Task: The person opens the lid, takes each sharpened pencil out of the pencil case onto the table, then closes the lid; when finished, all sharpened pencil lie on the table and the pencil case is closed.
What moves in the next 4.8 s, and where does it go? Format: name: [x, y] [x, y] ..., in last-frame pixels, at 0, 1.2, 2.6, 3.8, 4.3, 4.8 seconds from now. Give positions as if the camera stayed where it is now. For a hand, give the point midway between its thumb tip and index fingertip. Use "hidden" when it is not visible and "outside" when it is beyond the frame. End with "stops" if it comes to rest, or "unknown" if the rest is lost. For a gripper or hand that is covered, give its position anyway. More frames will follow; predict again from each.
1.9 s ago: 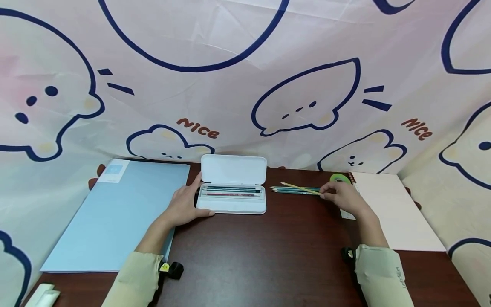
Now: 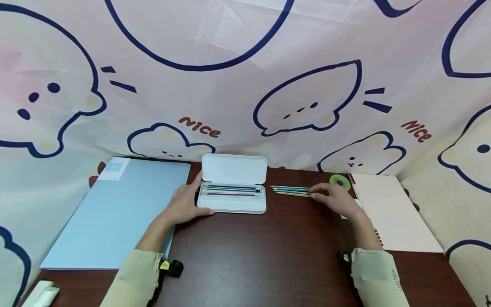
yellow pencil: hidden [229, 193] [242, 187] [304, 193] stops
right hand: [305, 194] [246, 200] [261, 191] [312, 196] [316, 199] [317, 198]

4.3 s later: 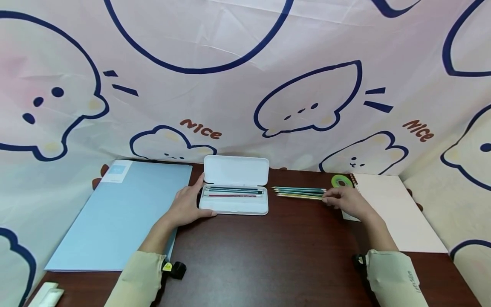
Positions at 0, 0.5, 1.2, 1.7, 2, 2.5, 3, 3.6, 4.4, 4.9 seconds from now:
red pencil: [233, 196] [233, 196] [233, 196] [233, 196] [233, 196] [233, 196] [232, 198] [233, 199] [291, 187] [303, 201]
right hand: [317, 200] [319, 199] [324, 199] [325, 197] [317, 192] [270, 187] [248, 199] [250, 201] [303, 191] [320, 201]

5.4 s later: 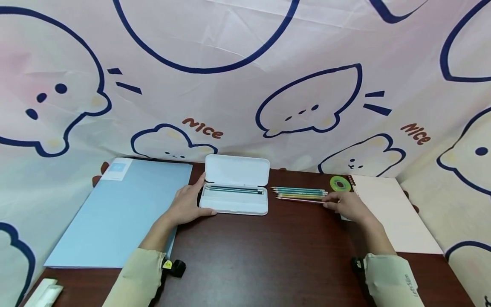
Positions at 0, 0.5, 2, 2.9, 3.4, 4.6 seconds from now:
right hand: [318, 202] [318, 202] [287, 204] [299, 199] [294, 201] [269, 189]

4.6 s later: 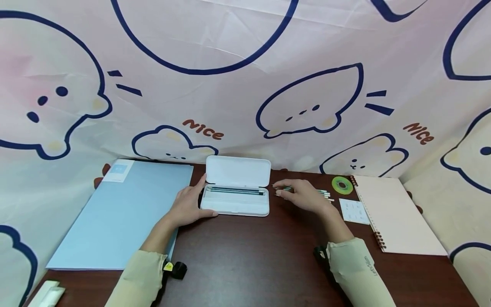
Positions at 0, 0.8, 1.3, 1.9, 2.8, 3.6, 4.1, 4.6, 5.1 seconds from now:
blue pencil with black end: [237, 193] [237, 193] [237, 193] [238, 193] [284, 191] [304, 201] stops
right hand: [270, 190] [251, 193] [247, 203] [253, 200] [298, 193] [320, 201] [320, 202] [316, 204] [306, 206]

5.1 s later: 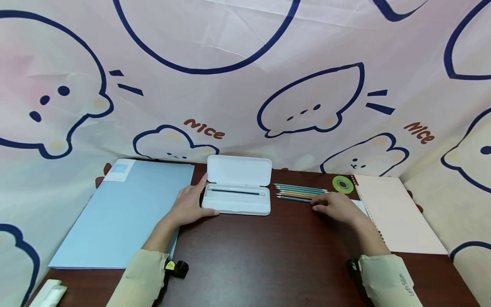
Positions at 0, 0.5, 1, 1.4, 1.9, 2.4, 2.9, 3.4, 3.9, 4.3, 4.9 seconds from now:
dark striped pencil: [236, 192] [236, 192] [236, 192] [236, 192] [236, 192] [232, 199] [238, 198] [257, 192] [300, 196] [304, 204] [307, 202]
right hand: [307, 205] [312, 203] [302, 193] [275, 190] [250, 195] [251, 203] [253, 200] [276, 193] [316, 197] [321, 203] [323, 203]

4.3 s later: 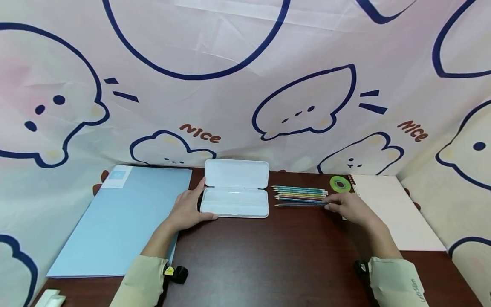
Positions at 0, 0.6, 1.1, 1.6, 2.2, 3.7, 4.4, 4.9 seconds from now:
right hand: [318, 204] [321, 204] [322, 201] [323, 201] [324, 202] [286, 176] [258, 176] [260, 171]

